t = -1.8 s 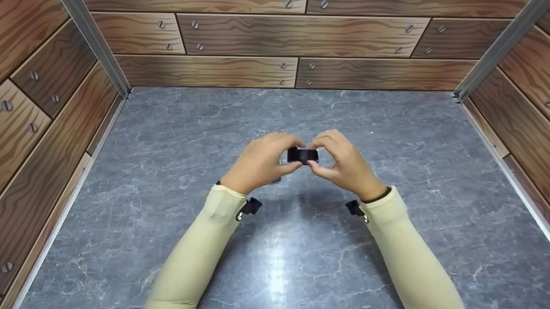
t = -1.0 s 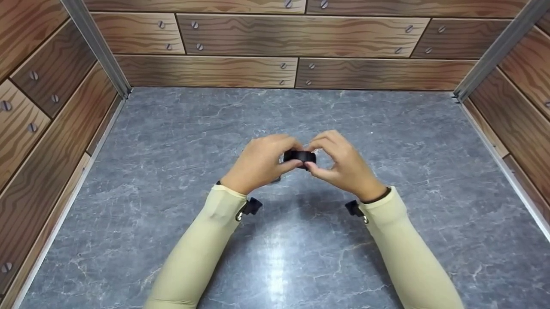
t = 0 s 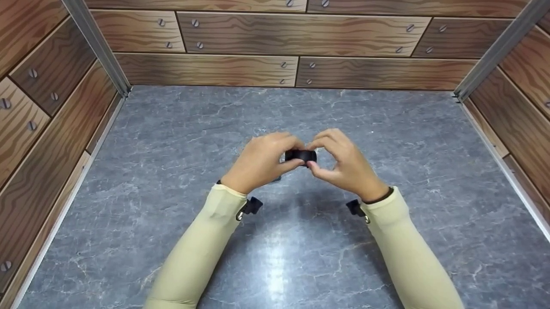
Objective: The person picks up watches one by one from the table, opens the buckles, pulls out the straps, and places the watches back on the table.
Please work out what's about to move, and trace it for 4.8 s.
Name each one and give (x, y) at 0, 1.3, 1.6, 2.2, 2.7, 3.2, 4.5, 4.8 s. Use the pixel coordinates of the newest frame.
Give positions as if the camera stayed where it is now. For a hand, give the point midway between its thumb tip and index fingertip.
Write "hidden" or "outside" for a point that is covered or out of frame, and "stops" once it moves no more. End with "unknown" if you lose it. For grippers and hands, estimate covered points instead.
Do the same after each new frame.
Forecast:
black round-faced wristwatch: (301, 156) (308, 148) (308, 147) (305, 154) (306, 154) (303, 154) (304, 160) (304, 163)
left hand: (311, 161) (308, 149) (308, 153) (309, 158) (309, 157) (307, 157) (308, 163) (311, 162)
right hand: (316, 160) (323, 154) (325, 152) (316, 158) (318, 157) (318, 155) (319, 158) (316, 160)

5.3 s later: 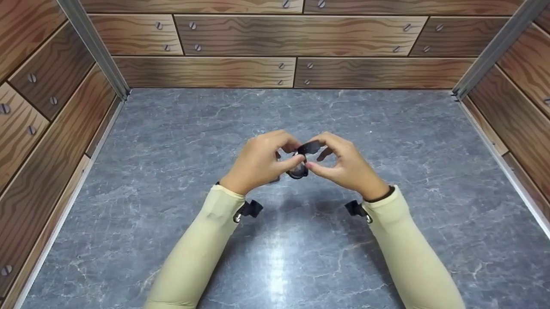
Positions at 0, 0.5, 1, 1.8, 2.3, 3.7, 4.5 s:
black round-faced wristwatch: (301, 161) (302, 164) (300, 168) (300, 168) (302, 167) (310, 168) (311, 172)

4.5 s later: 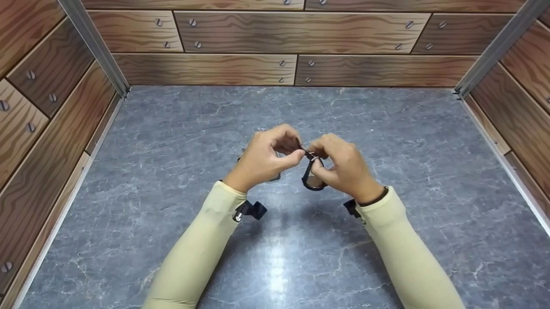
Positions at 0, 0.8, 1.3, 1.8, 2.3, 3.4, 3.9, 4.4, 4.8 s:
black round-faced wristwatch: (311, 171) (308, 163) (306, 163) (303, 165) (303, 163) (306, 160) (307, 158) stops

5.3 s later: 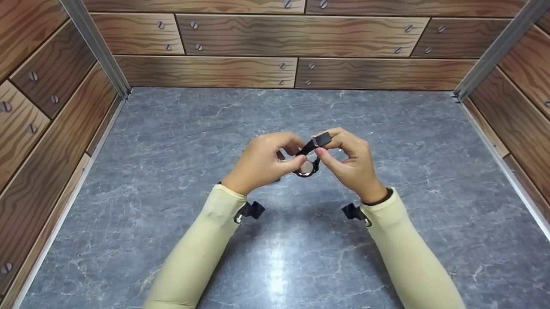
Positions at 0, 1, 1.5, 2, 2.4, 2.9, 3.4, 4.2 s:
black round-faced wristwatch: (308, 159) (304, 161) (308, 158) (307, 159) (308, 158) (307, 157) (305, 161) (295, 172)
left hand: (313, 158) (315, 156) (312, 156) (308, 146) (306, 144) (304, 142) (307, 143) (299, 153)
right hand: (325, 155) (323, 157) (333, 150) (332, 144) (331, 141) (331, 142) (327, 147) (312, 155)

